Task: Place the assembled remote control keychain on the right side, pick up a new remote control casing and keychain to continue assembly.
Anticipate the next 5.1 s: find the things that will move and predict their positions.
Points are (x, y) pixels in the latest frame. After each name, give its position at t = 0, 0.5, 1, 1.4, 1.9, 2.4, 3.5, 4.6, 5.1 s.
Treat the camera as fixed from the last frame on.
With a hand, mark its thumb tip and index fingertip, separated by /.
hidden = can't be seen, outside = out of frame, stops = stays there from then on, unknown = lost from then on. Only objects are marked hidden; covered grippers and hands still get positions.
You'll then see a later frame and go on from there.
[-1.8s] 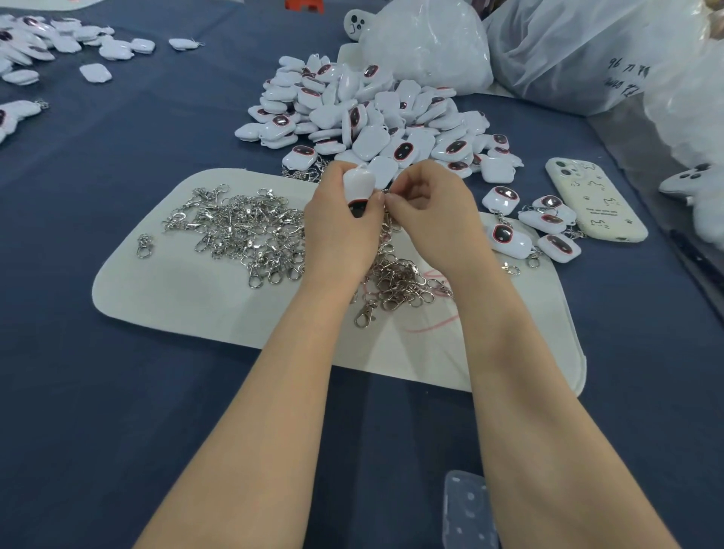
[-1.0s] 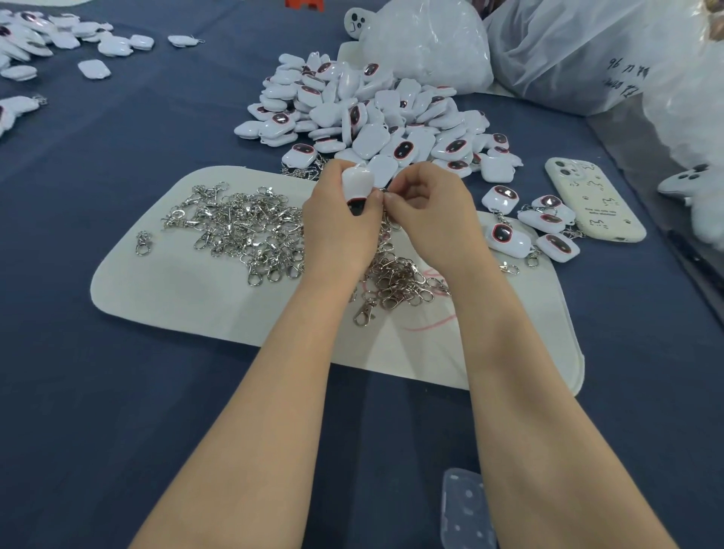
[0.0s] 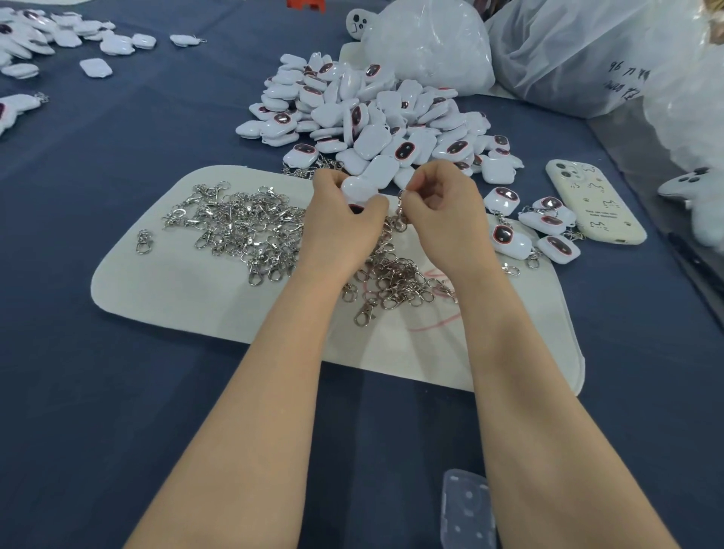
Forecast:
white remote casing with dark red button panel: (359, 194) (354, 191) (364, 198) (364, 198) (366, 203) (358, 190) (352, 189) (375, 201) (370, 207)
silver keychain clasp: (399, 213) (390, 210) (391, 206) (390, 201) (390, 204) (388, 205) (385, 207) (396, 204) (391, 213)
left hand: (379, 196)/(360, 180) (379, 195)/(376, 189) (391, 208)/(380, 198) (389, 203)/(380, 193) (383, 207)/(378, 196) (384, 191)/(371, 178) (382, 186)/(366, 175) (386, 198)/(377, 192) (382, 208)/(370, 198)
right hand: (407, 198)/(408, 191) (398, 195)/(404, 180) (394, 185)/(395, 193) (397, 197)/(395, 196) (399, 197)/(396, 195) (396, 190)/(385, 194) (391, 198)/(390, 192) (407, 200)/(406, 192) (401, 209)/(393, 202)

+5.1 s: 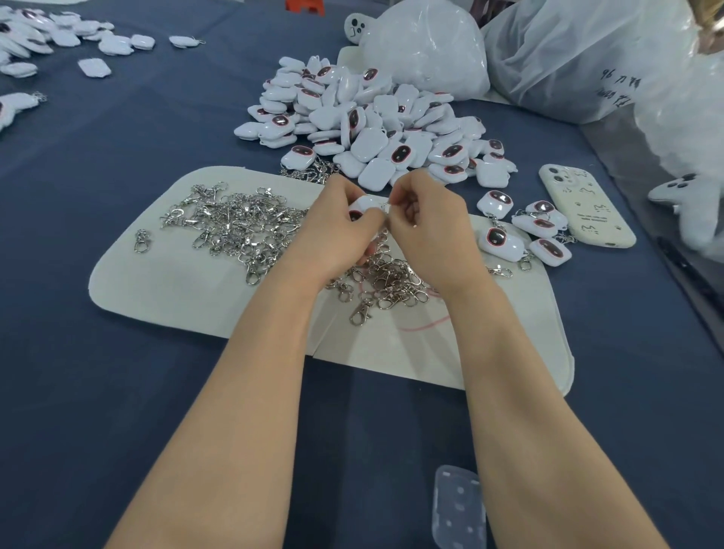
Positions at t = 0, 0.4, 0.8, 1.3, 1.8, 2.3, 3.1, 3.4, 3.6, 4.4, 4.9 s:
white remote casing with dark red button panel: (366, 209) (364, 210) (368, 204) (359, 196) (362, 190) (367, 204) (373, 197) (368, 191) (357, 196) (364, 190) (367, 193)
silver keychain clasp: (387, 215) (384, 219) (388, 210) (383, 207) (386, 183) (386, 197) (390, 195) (389, 194) (386, 199) (394, 202) (388, 188)
left hand: (379, 210)/(366, 200) (374, 208)/(366, 204) (373, 190)/(371, 191) (368, 188)/(362, 180) (372, 176)/(380, 179) (375, 189)/(361, 193) (375, 186)/(376, 193) (382, 181)/(379, 169) (370, 179)/(368, 180) (378, 177)/(375, 188) (364, 180)/(371, 191)
right hand: (397, 211)/(389, 205) (401, 211)/(385, 206) (386, 183)/(385, 181) (389, 191)/(388, 196) (387, 178)/(383, 175) (397, 183)/(389, 189) (400, 184)/(394, 184) (400, 205)/(388, 206) (391, 206)/(382, 198) (394, 209)/(392, 203) (394, 190)/(389, 183)

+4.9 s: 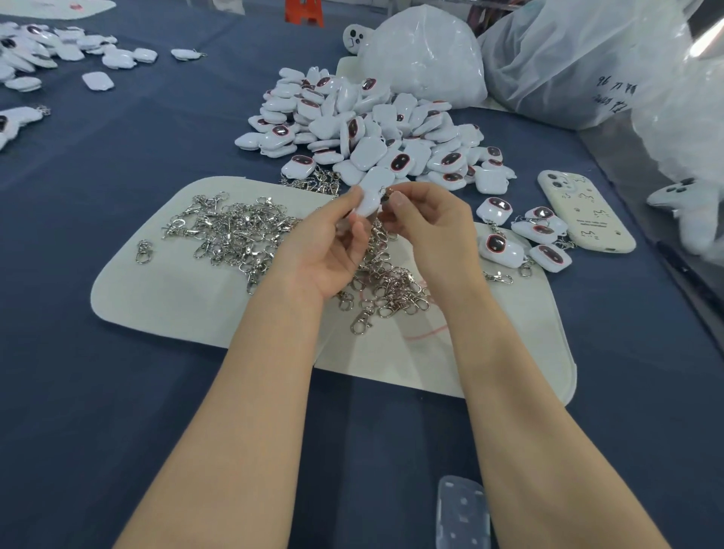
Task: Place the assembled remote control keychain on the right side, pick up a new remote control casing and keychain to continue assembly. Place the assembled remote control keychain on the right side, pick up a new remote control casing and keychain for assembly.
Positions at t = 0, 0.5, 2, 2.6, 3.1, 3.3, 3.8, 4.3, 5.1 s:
white remote casing with dark red button panel: (366, 201) (359, 195) (510, 218) stops
silver keychain clasp: (387, 197) (399, 214) hidden hidden hidden hidden hidden hidden hidden
white remote casing with dark red button panel: hidden hidden hidden (356, 203) (357, 206) (347, 203) (329, 199) (357, 209) (351, 205)
silver keychain clasp: hidden hidden hidden hidden hidden hidden (391, 233) (385, 197) (380, 208)
left hand: (363, 189)/(370, 200) (376, 188)/(369, 195) (357, 178)/(359, 171) (359, 197)/(355, 202) (361, 199)/(347, 195) (353, 205)/(342, 186) (354, 203)/(355, 192) (382, 204)/(384, 196) (375, 206)/(381, 199)
right hand: (393, 198)/(388, 192) (393, 213)/(384, 216) (398, 189)/(400, 182) (405, 208)/(401, 201) (382, 238)/(385, 235) (372, 237)/(377, 225) (399, 225)/(396, 210) (395, 201)/(387, 194) (385, 204)/(381, 206)

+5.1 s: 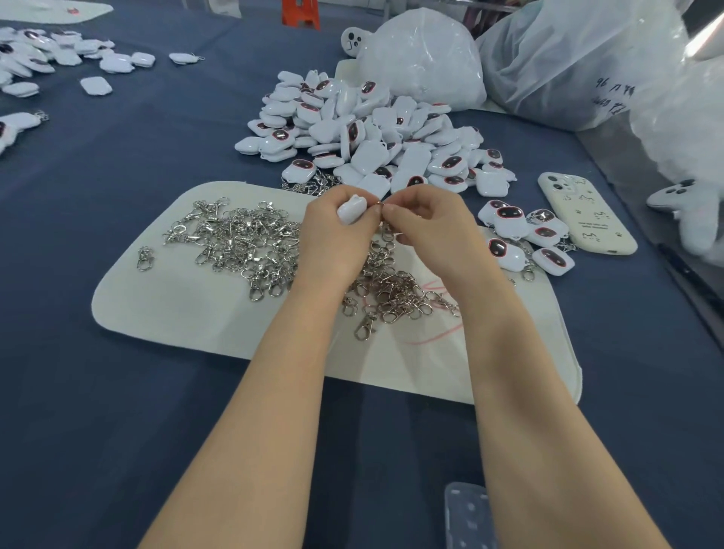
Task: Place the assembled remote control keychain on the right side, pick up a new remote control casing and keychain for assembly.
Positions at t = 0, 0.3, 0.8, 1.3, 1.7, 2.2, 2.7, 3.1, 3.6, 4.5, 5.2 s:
left hand: (376, 210)/(382, 203) (378, 209)/(386, 206) (382, 208)/(389, 212) (376, 205)/(381, 210) (370, 201)/(375, 208) (379, 206)/(382, 208) (380, 207)/(385, 212) (374, 207)/(380, 211) (368, 206)/(370, 217) (371, 202)/(371, 216) (363, 203)/(366, 211)
right hand: (386, 208)/(382, 209) (395, 199)/(389, 202) (393, 206)/(389, 208) (389, 208)/(394, 205) (382, 212)/(387, 205) (394, 213)/(394, 201) (392, 210)/(393, 209) (387, 204)/(390, 202) (380, 205)/(382, 204) (383, 202)/(386, 200) (375, 205)/(377, 206)

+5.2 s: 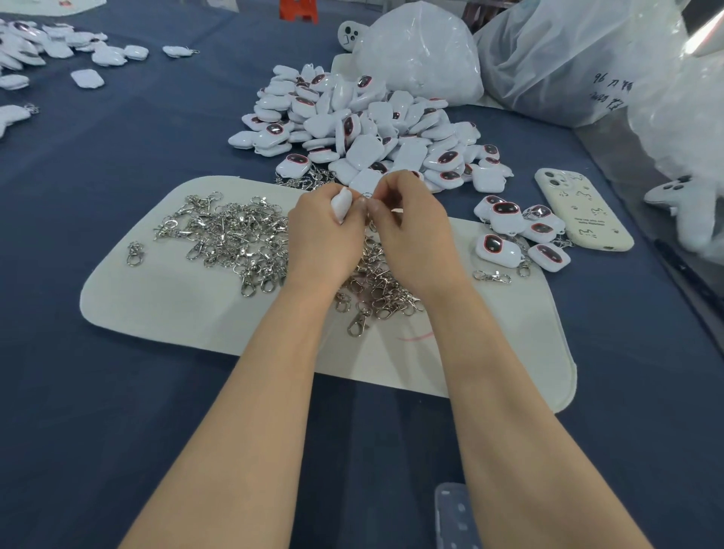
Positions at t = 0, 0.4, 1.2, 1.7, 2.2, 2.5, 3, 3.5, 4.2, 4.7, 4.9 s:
white remote casing with dark red button panel: (340, 205) (346, 204) (357, 208) (358, 212) (351, 215) (352, 216) (355, 224) (353, 224) (356, 210) (355, 208) (366, 204)
silver keychain clasp: (369, 211) (369, 212) (379, 214) (378, 213) (373, 213) (374, 212) (369, 212) (366, 210) (380, 212) stops
left hand: (357, 198)/(360, 206) (358, 197)/(359, 208) (373, 202)/(369, 204) (368, 209)/(369, 204) (363, 210)/(364, 199) (365, 214)/(365, 199) (349, 211)/(359, 209) (348, 205)/(354, 209) (366, 207)/(369, 197) (364, 194)/(363, 196) (377, 196)/(372, 188)
right hand: (369, 200)/(371, 201) (374, 201)/(374, 200) (390, 200)/(388, 200) (387, 206)/(382, 203) (384, 214)/(379, 210) (383, 211)/(380, 209) (384, 213)/(375, 209) (372, 215)/(368, 207) (381, 213)/(377, 215) (389, 194)/(381, 196) (389, 213)/(382, 216)

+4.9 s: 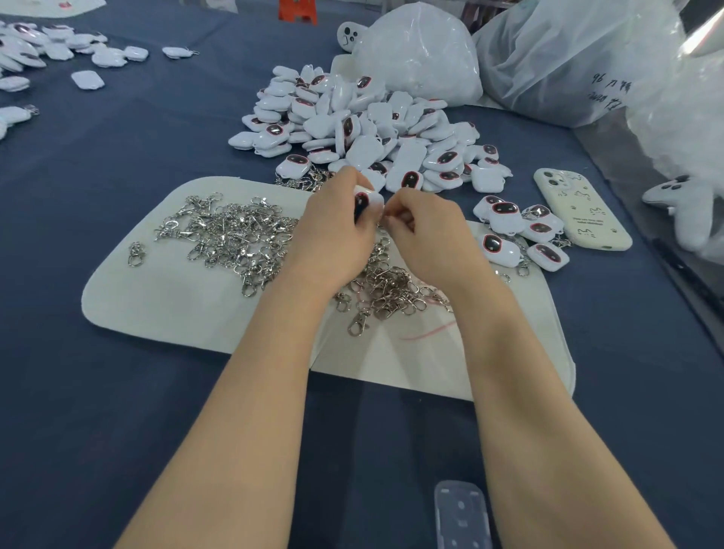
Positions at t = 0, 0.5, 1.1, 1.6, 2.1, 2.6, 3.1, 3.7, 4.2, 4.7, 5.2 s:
white remote casing with dark red button panel: (365, 205) (352, 209) (354, 194) (354, 209) (347, 202) (353, 205) (558, 212) stops
silver keychain clasp: (385, 212) (374, 193) (405, 203) (387, 201) (386, 210) (380, 229) (452, 220) (530, 210) stops
white remote casing with dark red button panel: (372, 179) (372, 179) (372, 179) (372, 179) (372, 179) (372, 179) (372, 179) (358, 189) (346, 197) (331, 198) (346, 204)
silver keychain clasp: hidden hidden hidden hidden hidden hidden hidden hidden hidden (367, 242) (383, 205)
left hand: (377, 196)/(372, 189) (356, 194)/(364, 199) (371, 187)/(367, 184) (353, 194)/(356, 202) (360, 190)/(356, 190) (366, 190)/(368, 173) (362, 184)/(362, 180) (323, 163)/(322, 158) (343, 194)/(353, 193) (316, 182)/(337, 183) (356, 194)/(341, 180)
right hand: (389, 214)/(382, 217) (375, 197)/(372, 191) (388, 203)/(385, 206) (379, 199)/(375, 196) (386, 208)/(379, 220) (373, 210)/(363, 222) (458, 188)/(483, 168) (364, 174)/(354, 179) (399, 208)/(388, 208) (363, 239)/(374, 233) (402, 212)/(397, 199)

